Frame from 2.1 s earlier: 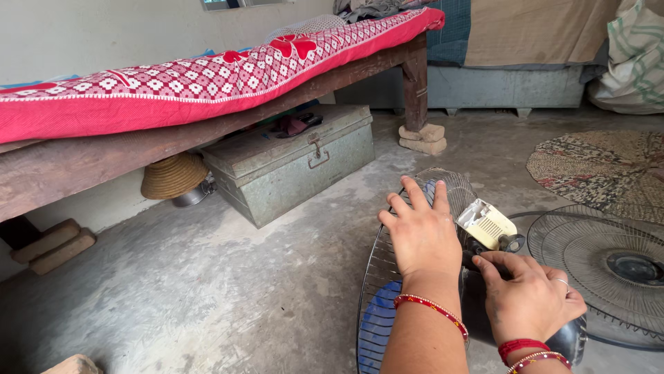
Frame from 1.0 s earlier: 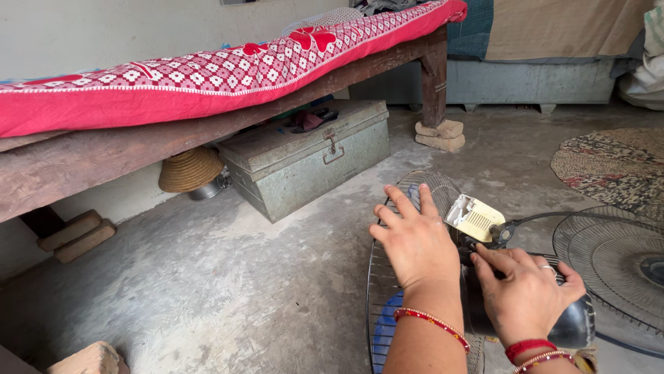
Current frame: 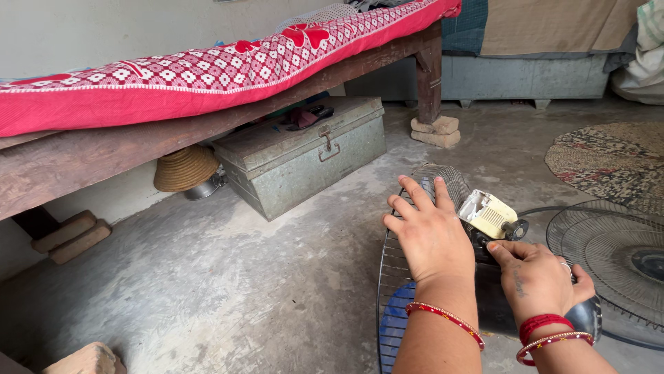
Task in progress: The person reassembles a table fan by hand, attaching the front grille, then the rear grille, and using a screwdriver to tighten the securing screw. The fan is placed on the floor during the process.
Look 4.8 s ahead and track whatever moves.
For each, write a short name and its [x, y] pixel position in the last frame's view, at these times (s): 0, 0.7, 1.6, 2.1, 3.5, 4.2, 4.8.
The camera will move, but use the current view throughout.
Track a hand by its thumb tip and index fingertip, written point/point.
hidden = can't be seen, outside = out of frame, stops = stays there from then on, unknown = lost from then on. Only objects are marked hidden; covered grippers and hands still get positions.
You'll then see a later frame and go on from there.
table fan head with black motor, wire grille and blue blades: [483, 294] [482, 295] [461, 291] [448, 285] [438, 295] [422, 295] [430, 293]
left hand: [445, 219]/[431, 177] [449, 216]/[438, 173] [431, 235]/[430, 198] [423, 227]/[422, 203] [428, 227]/[450, 202] [404, 248]/[428, 206] [414, 245]/[444, 208]
right hand: [492, 245]/[500, 254] [495, 244]/[501, 250] [545, 220]/[541, 208] [466, 211]/[459, 189] [457, 224]/[467, 202] [421, 224]/[430, 207] [488, 211]/[483, 197]

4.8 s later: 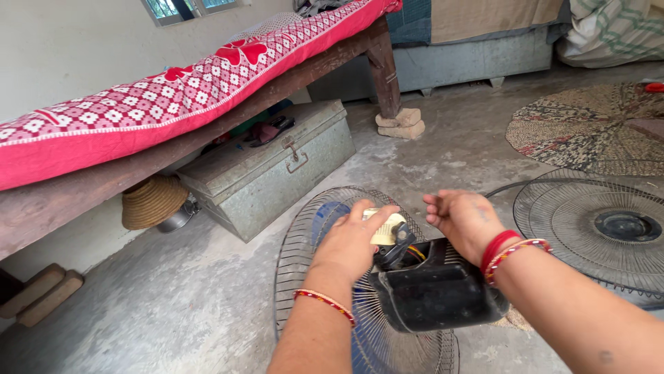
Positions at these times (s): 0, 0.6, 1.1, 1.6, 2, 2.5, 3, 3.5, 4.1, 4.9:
table fan head with black motor, wire grille and blue blades: [392, 295] [421, 296] [427, 294] [432, 289] [431, 291] [438, 286] [439, 286] [430, 290] stops
left hand: [372, 250]/[395, 209] [405, 233]/[443, 208] [426, 221]/[459, 206] [434, 226]/[465, 204] [429, 237]/[457, 203] [435, 243]/[457, 198] [436, 233]/[455, 200] [428, 240]/[446, 196] [426, 237]/[444, 197] [424, 243]/[443, 198]
right hand: [441, 204]/[436, 191] [468, 230]/[460, 239] [446, 268]/[447, 258] [444, 255]/[449, 250] [442, 249]/[443, 245] [443, 243]/[446, 242] [445, 241]/[450, 243] [433, 248]/[439, 245] stops

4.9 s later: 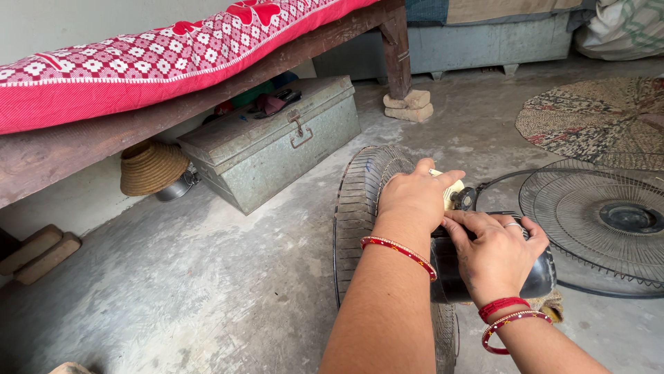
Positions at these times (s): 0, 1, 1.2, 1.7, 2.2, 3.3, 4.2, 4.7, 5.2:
table fan head with black motor, wire grille and blue blades: [442, 266] [446, 265] [451, 265] [434, 261] [436, 270] [468, 288] [409, 289] [427, 284] [429, 281]
screwdriver with orange shaft and green handle: hidden hidden hidden [574, 368] [574, 368] outside [585, 245] [604, 246] [618, 250]
left hand: [438, 219]/[462, 173] [449, 215]/[452, 208] [453, 213]/[456, 208] [437, 207]/[440, 208] [434, 211]/[434, 205] [470, 223]/[470, 222] [400, 234]/[410, 229] [424, 228]/[432, 224] [427, 228]/[436, 224]
right hand: [448, 220]/[452, 219] [458, 221]/[470, 224] [462, 221]/[474, 225] [474, 336]/[476, 321] outside outside outside outside outside

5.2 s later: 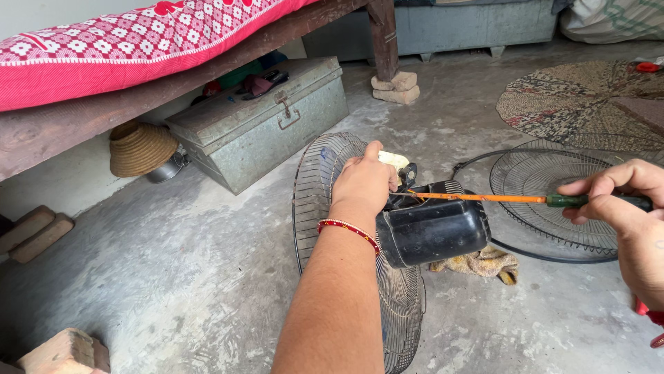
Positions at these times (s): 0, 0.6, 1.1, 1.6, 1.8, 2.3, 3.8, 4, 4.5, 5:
table fan head with black motor, wire grille and blue blades: [388, 237] [389, 236] [387, 236] [390, 237] [395, 237] [399, 238] [405, 236] [408, 236] [408, 235] [414, 228]
screwdriver with orange shaft and green handle: [520, 198] [517, 198] [502, 201] [497, 195] [501, 198] [522, 210] [525, 199] [533, 196] [533, 176] [537, 153]
left hand: [388, 192]/[395, 189] [388, 189]/[396, 188] [384, 191]/[391, 188] [390, 191]/[395, 189] [397, 191]/[402, 188] [400, 194]/[407, 190] [404, 182]/[402, 175] [401, 182]/[399, 180] [400, 181]/[396, 177] [404, 174]/[399, 171]
right hand: [591, 199]/[591, 202] [578, 213]/[582, 208] [520, 206]/[540, 199] [515, 208]/[542, 199] [515, 215]/[536, 195] [536, 222]/[551, 208] [540, 214]/[555, 200] [546, 219]/[555, 192] [544, 195]/[547, 170] [553, 170]/[546, 149]

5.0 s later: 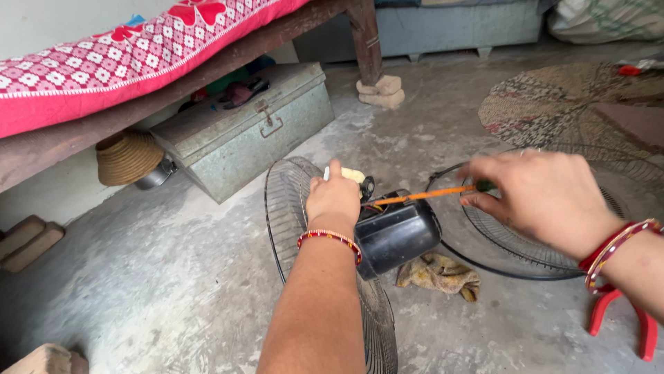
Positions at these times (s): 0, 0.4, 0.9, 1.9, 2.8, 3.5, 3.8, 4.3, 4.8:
screwdriver with orange shaft and green handle: [441, 192] [457, 181] [449, 195] [445, 191] [448, 185] [456, 192] [442, 207] [431, 198] [433, 207]
left hand: [351, 196]/[349, 192] [353, 195]/[353, 191] [345, 191]/[342, 187] [344, 202]/[341, 199] [350, 201]/[357, 202] [339, 182]/[346, 174] [327, 177]/[334, 174] [328, 183]/[334, 175] [323, 185]/[326, 178]
right hand: [473, 202]/[470, 180] [485, 188]/[491, 173] [471, 202]/[482, 188] [471, 199]/[479, 187] [472, 184]/[497, 191] [480, 201]/[493, 180] [463, 220]/[471, 199] [460, 203]/[475, 193] [465, 215]/[479, 208]

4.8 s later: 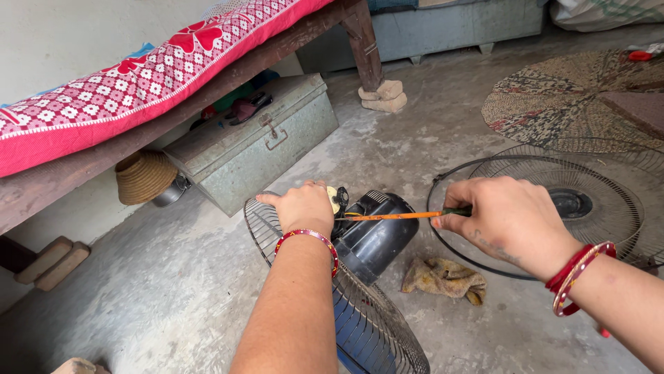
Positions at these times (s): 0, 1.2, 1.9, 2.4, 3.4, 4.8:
table fan head with black motor, wire grille and blue blades: [347, 260] [353, 255] [370, 262] [367, 254] [364, 254] [380, 257]
screwdriver with orange shaft and green handle: [413, 216] [403, 229] [424, 219] [425, 211] [435, 214] [430, 221]
left hand: [312, 199]/[316, 191] [332, 195]/[331, 184] [355, 192]/[354, 185] [349, 187]/[350, 181] [343, 189]/[342, 180] [364, 187]/[363, 181]
right hand: [442, 223]/[457, 215] [439, 259]/[431, 244] [482, 230]/[451, 219] [466, 224]/[452, 217] [460, 219]/[441, 213] [447, 243]/[448, 244]

